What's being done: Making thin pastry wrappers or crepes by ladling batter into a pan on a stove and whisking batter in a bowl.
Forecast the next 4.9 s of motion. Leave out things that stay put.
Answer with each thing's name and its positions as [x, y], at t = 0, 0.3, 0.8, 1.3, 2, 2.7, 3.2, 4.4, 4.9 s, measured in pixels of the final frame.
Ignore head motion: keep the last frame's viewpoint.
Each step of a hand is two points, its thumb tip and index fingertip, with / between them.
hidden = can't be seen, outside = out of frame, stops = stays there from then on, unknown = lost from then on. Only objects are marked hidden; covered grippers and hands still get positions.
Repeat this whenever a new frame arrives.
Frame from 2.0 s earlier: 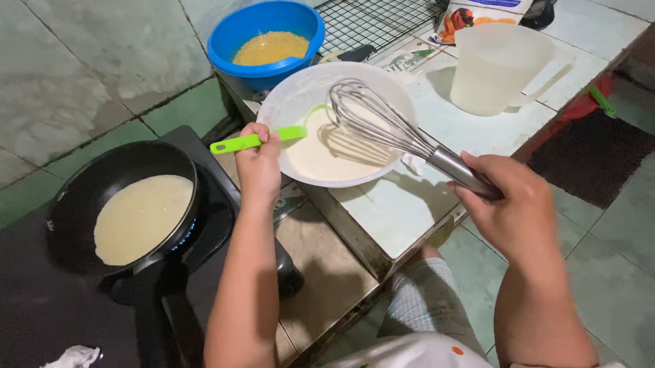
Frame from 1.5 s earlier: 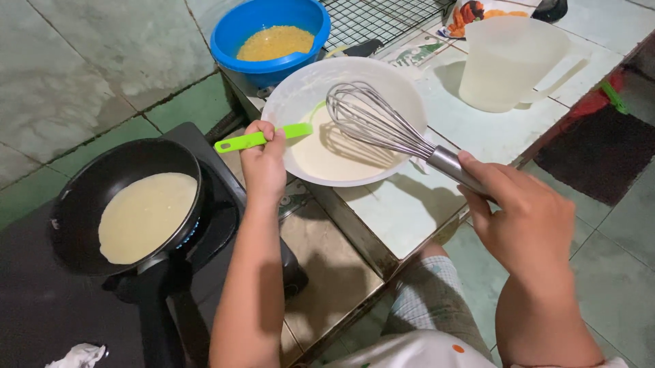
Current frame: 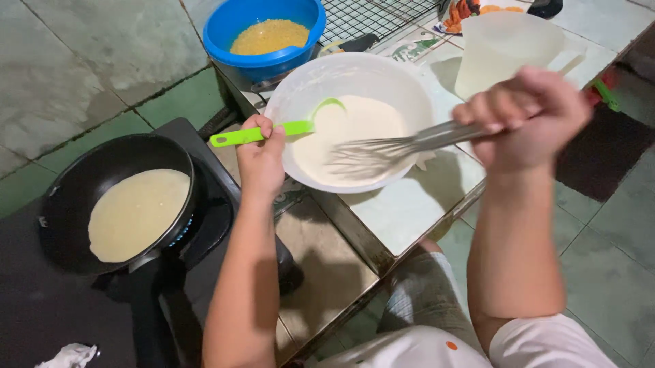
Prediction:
metal whisk: [425, 140] [424, 137] [452, 119] [414, 130] [417, 125] [410, 123] [453, 114] [433, 148] [428, 153]
green plastic ladle: [289, 129] [299, 129] [301, 127] [301, 129] [297, 130] [289, 132] [282, 133] [319, 142] [319, 142]
left hand: [281, 128]/[270, 135] [281, 130]/[268, 135] [281, 130]/[265, 136] [280, 130]/[266, 137] [280, 132]/[266, 138] [280, 132]/[266, 140] [281, 132]/[268, 139] [287, 139]/[257, 123] [365, 186]/[307, 161]
right hand: [542, 67]/[537, 118] [542, 55]/[543, 106] [550, 58]/[540, 105] [514, 63]/[511, 107] [503, 50]/[509, 87] [497, 49]/[503, 85] [548, 47]/[539, 76] [490, 189]/[500, 153] [461, 203]/[469, 169]

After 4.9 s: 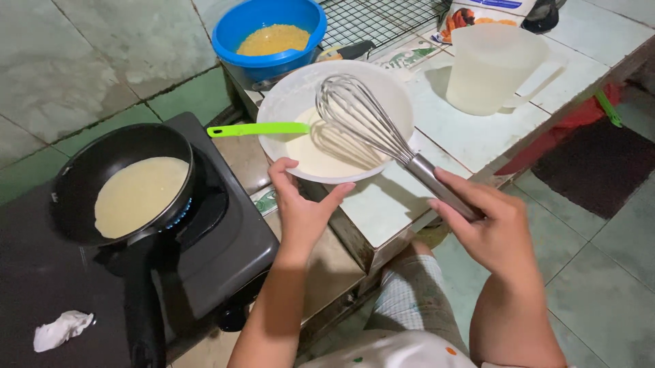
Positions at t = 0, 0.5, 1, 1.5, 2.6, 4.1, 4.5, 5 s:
metal whisk: [407, 157] [412, 149] [414, 150] [413, 149] [424, 142] [428, 144] [439, 135] [442, 129]
right hand: [437, 206]/[445, 174] [441, 197]/[451, 168] [446, 194]/[458, 166] [444, 188]/[454, 167] [464, 184]/[468, 158] [473, 185]/[470, 154] [475, 180]/[475, 150] [480, 180]/[480, 152]

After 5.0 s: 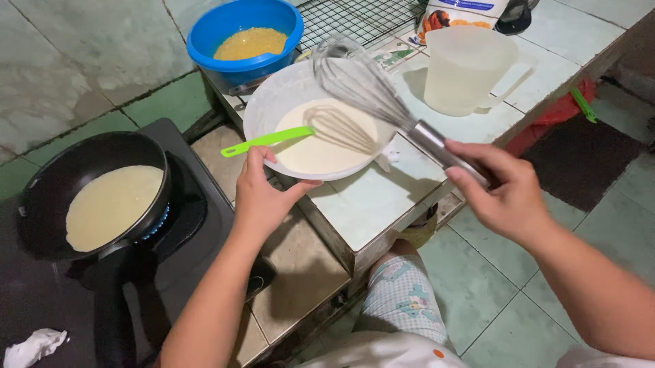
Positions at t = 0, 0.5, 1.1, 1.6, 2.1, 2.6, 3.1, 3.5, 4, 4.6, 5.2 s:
metal whisk: [411, 127] [403, 132] [383, 153] [394, 148] [382, 152] [392, 144] [398, 137] [397, 134] [417, 84] [404, 94] [359, 117]
white plastic mixing bowl: [320, 120] [322, 118] [321, 118] [319, 117] [320, 116] [321, 117] [320, 116] [315, 117] [310, 118] [320, 115] [281, 115]
left hand: [315, 182]/[270, 160] [315, 180]/[271, 159] [316, 180]/[272, 158] [316, 179]/[273, 157] [317, 179]/[274, 156] [317, 180]/[273, 159] [317, 178]/[272, 158] [314, 181]/[269, 163] [314, 184]/[267, 168] [326, 181]/[279, 158] outside
right hand: [450, 175]/[448, 148] [452, 175]/[445, 147] [435, 179]/[432, 160] [442, 190]/[436, 160] [448, 180]/[435, 155] [435, 185]/[439, 150] [439, 180]/[433, 178] [435, 178]/[430, 152] [420, 126]/[434, 107] [412, 131]/[430, 108] [434, 148]/[439, 139]

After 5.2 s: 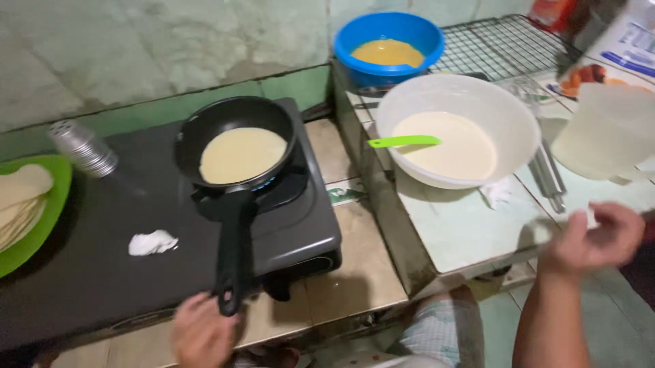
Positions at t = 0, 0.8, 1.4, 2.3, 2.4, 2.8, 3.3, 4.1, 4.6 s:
black frying pan: [235, 144] [235, 144] [235, 144] [187, 98] [169, 96] [115, 115] outside outside [151, 107]
thin pale crepe: [243, 155] [243, 155] [243, 155] [188, 114] [171, 111] [121, 132] [73, 152] outside outside
left hand: [232, 306]/[232, 308] [167, 210]/[151, 203] [141, 221]/[156, 225] [226, 225]/[221, 228] [215, 231]/[209, 236] [162, 250]/[159, 255] outside outside [162, 234]/[155, 242]
right hand: [575, 222]/[588, 216] [293, 222]/[305, 218] [294, 216]/[309, 216] [301, 218]/[312, 218] [302, 217]/[314, 218] [303, 216]/[314, 216] [299, 215]/[310, 218] [297, 221]/[318, 223] [294, 293]/[315, 287]

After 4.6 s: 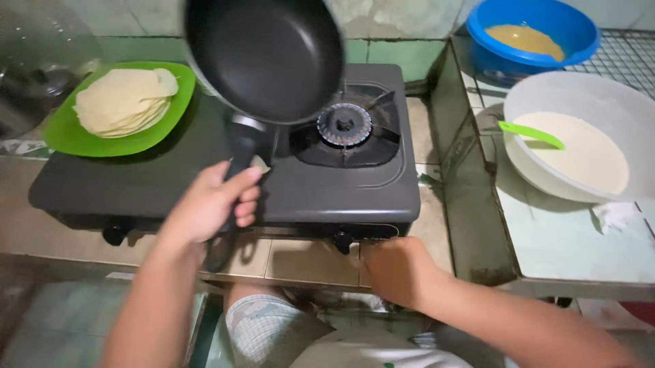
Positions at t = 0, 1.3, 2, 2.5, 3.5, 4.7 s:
black frying pan: [265, 53] [315, 64] [315, 64] [318, 65] stops
left hand: [257, 174]/[248, 180] [308, 169]/[302, 174] stops
right hand: [357, 264]/[378, 264] [345, 254]/[348, 252] [346, 253]/[346, 251] [342, 252]/[345, 249] [356, 259]/[357, 256] [353, 260]/[354, 259]

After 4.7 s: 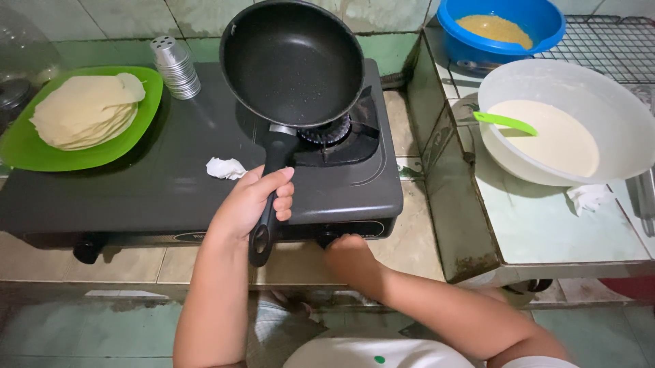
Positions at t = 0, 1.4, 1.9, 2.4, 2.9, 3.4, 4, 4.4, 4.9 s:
left hand: [288, 171]/[281, 176] [289, 171]/[284, 175] [288, 172]/[282, 177] [285, 174]/[279, 179] [287, 182]/[285, 185] [294, 182]/[292, 188] [299, 184]/[298, 187] [296, 182]/[293, 188] [296, 180]/[293, 186]
right hand: [336, 256]/[337, 254] [325, 252]/[333, 256] [338, 259]/[338, 257] [337, 256]/[340, 257] [325, 246]/[336, 255] [331, 259]/[333, 258] [336, 265]/[337, 257] [327, 247]/[335, 251] [325, 246]/[331, 254]

